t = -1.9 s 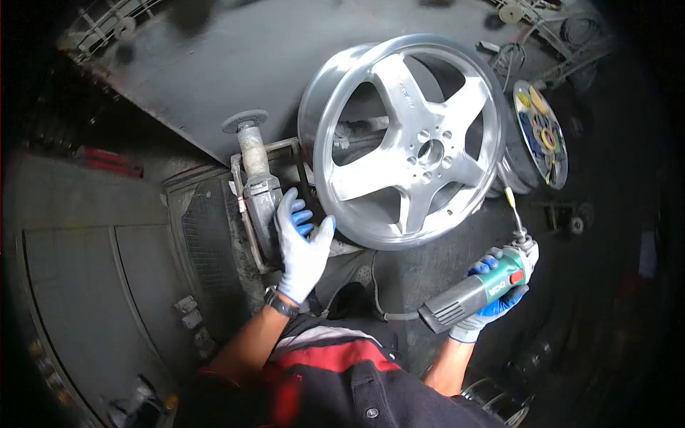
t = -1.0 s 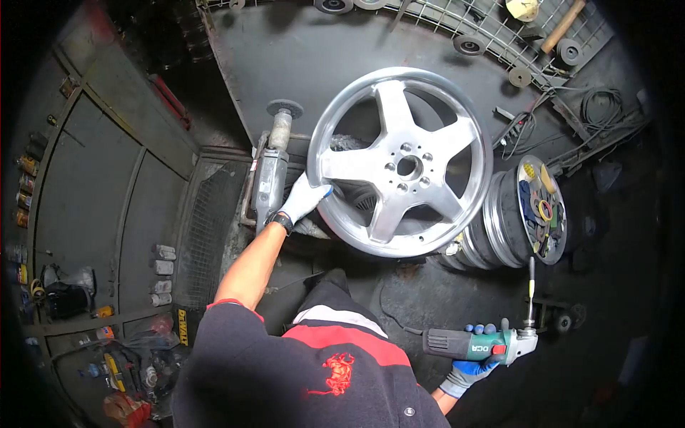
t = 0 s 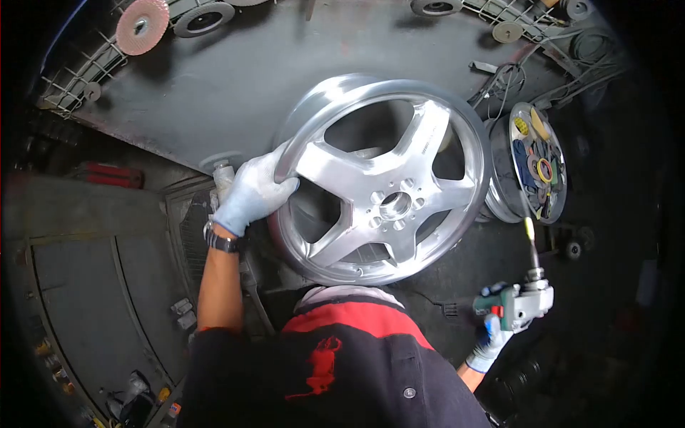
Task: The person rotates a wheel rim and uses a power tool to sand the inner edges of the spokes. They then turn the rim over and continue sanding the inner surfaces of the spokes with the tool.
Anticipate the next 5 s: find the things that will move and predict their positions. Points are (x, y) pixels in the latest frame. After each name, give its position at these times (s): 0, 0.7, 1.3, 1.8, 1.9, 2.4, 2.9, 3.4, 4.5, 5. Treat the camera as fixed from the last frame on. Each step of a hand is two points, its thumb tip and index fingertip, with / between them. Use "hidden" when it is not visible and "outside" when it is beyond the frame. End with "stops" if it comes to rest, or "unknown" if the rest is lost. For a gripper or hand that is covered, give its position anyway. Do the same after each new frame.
silver five-spoke alloy wheel rim: (383, 184) (387, 169) stops
green angle grinder with long sanding bit: (522, 302) (435, 250) (449, 226) (411, 247) (415, 247) (410, 257) (400, 258) (409, 257) (400, 264) (404, 261)
left hand: (294, 183)/(296, 147) (432, 292)/(451, 250) (446, 263)/(468, 216) (410, 280)/(431, 227) (410, 282)/(433, 230) (402, 290)/(433, 237) (391, 296)/(427, 240) (398, 289)/(431, 245) (389, 294)/(427, 250) (391, 296)/(430, 251)
right hand: (489, 317)/(511, 282) (419, 280)/(433, 229) (429, 252)/(444, 208) (396, 278)/(409, 221) (398, 279)/(412, 223) (392, 284)/(410, 232) (384, 282)/(403, 233) (387, 285)/(410, 238) (382, 292)/(402, 244) (387, 287)/(411, 241)

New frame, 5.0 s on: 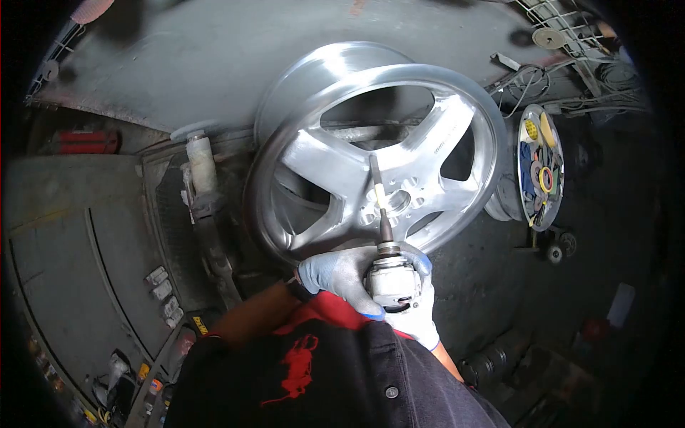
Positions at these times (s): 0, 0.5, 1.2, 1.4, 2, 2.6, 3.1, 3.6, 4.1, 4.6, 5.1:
green angle grinder with long sanding bit: (392, 277) (356, 283) (411, 275) (394, 278) (425, 268) (432, 263) (409, 266) (409, 265) (432, 256) (423, 258) (408, 266)
left hand: (377, 319)/(423, 272) (341, 329)/(388, 264) (397, 313)/(437, 264) (386, 320)/(426, 261) (414, 309)/(451, 255) (424, 300)/(454, 253) (407, 309)/(434, 248) (406, 309)/(433, 251) (426, 299)/(453, 250) (417, 302)/(441, 251) (403, 309)/(431, 253)
right hand: (369, 299)/(401, 252) (347, 300)/(361, 244) (386, 298)/(415, 248) (375, 299)/(394, 247) (401, 292)/(429, 241) (408, 287)/(438, 238) (388, 301)/(410, 239) (391, 294)/(411, 240) (404, 288)/(435, 231) (394, 292)/(427, 231) (387, 297)/(411, 244)

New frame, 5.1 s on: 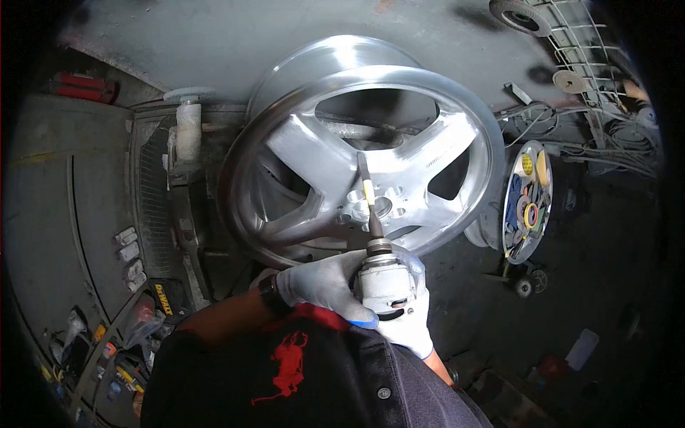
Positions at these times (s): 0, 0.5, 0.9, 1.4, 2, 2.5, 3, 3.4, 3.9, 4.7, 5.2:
green angle grinder with long sanding bit: (384, 279) (376, 281) (372, 278) (382, 273) (362, 275) (395, 273) (387, 268) (389, 266) (350, 270) (377, 276) (377, 271)
left hand: (372, 323)/(412, 271) (362, 328)/(409, 271) (363, 322)/(399, 267) (364, 317)/(402, 266) (351, 321)/(389, 261) (380, 311)/(411, 269) (377, 313)/(408, 257) (378, 310)/(409, 261) (341, 320)/(381, 253) (358, 320)/(397, 269) (360, 317)/(401, 262)
right hand: (357, 306)/(392, 256) (350, 307)/(387, 258) (343, 306)/(380, 249) (351, 300)/(386, 249) (336, 303)/(371, 243) (359, 296)/(394, 249) (355, 298)/(389, 243) (360, 292)/(385, 247) (331, 303)/(363, 232) (348, 298)/(384, 250) (351, 295)/(376, 252)

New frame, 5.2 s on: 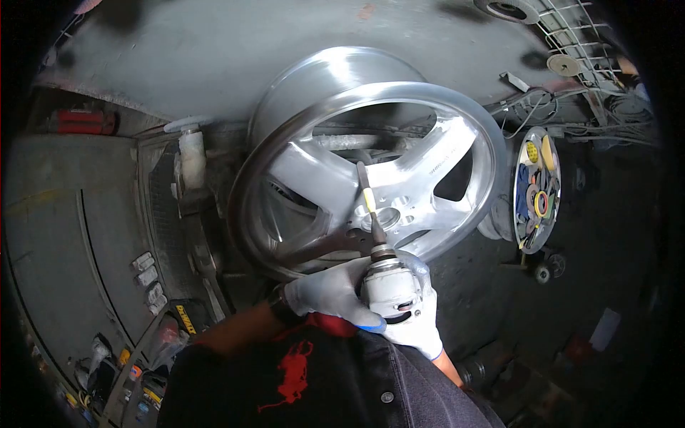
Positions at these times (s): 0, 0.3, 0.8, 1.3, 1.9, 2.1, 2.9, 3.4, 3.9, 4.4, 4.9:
green angle grinder with long sanding bit: (390, 284) (388, 284) (398, 284) (390, 286) (377, 291) (373, 293) (387, 288) (359, 294) (389, 287) (347, 293) (371, 292)
left hand: (376, 329)/(412, 272) (374, 329)/(406, 273) (385, 328)/(417, 280) (379, 329)/(410, 282) (364, 336)/(401, 282) (359, 339)/(397, 274) (372, 329)/(408, 277) (343, 344)/(382, 276) (375, 330)/(407, 282) (332, 350)/(371, 272) (353, 341)/(399, 283)
right hand: (367, 308)/(387, 264) (363, 312)/(385, 263) (373, 309)/(405, 256) (362, 312)/(390, 263) (355, 319)/(381, 264) (352, 317)/(376, 263) (361, 312)/(394, 261) (341, 323)/(366, 263) (359, 314)/(396, 261) (334, 322)/(359, 257) (347, 313)/(383, 260)

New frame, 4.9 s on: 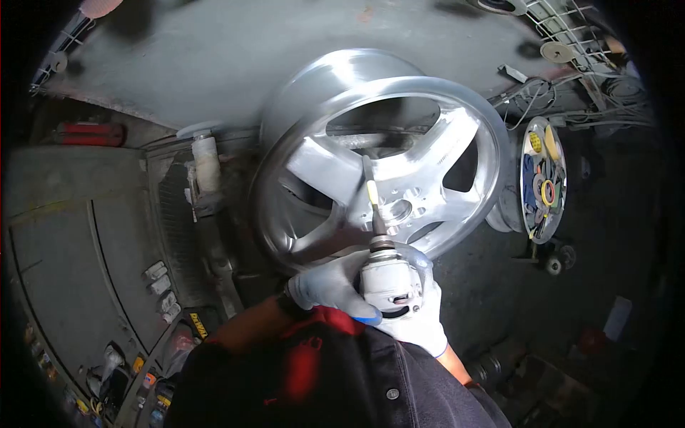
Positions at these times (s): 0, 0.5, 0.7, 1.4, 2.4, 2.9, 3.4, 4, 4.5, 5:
green angle grinder with long sanding bit: (389, 278) (376, 281) (378, 284) (377, 288) (344, 291) (316, 282) (332, 286) (340, 286) (308, 281) (345, 288)
left hand: (374, 327)/(415, 268) (356, 325)/(398, 265) (358, 330)/(403, 270) (354, 322)/(395, 264) (340, 306)/(369, 284) (320, 293)/(338, 280) (317, 285)/(342, 267) (331, 312)/(354, 269) (280, 272)/(316, 262) (343, 310)/(369, 285)
right hand: (365, 302)/(398, 247) (356, 308)/(383, 253) (358, 307)/(386, 257) (363, 305)/(391, 264) (353, 300)/(371, 264) (335, 299)/(351, 261) (342, 299)/(362, 260) (338, 312)/(372, 261) (318, 313)/(349, 252) (342, 309)/(378, 260)

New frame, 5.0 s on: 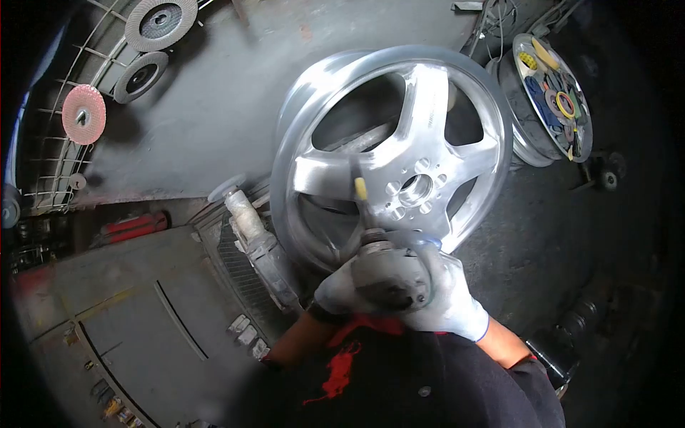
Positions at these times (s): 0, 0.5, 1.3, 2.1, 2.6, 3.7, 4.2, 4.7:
green angle grinder with long sanding bit: (387, 274) (407, 265) (432, 250) (460, 229) (453, 232) (460, 234) (424, 265) (427, 267)
left hand: (397, 297)/(415, 265) (410, 290)/(424, 247) (438, 296)/(442, 230) (457, 277)/(468, 214) (454, 278)/(464, 216) (457, 281)/(472, 221) (421, 308)/(437, 233) (420, 309)/(436, 238)
right hand: (388, 295)/(401, 236) (404, 292)/(412, 231) (428, 278)/(426, 223) (444, 270)/(450, 214) (440, 276)/(443, 214) (444, 272)/(454, 214) (424, 287)/(416, 237) (424, 291)/(416, 242)

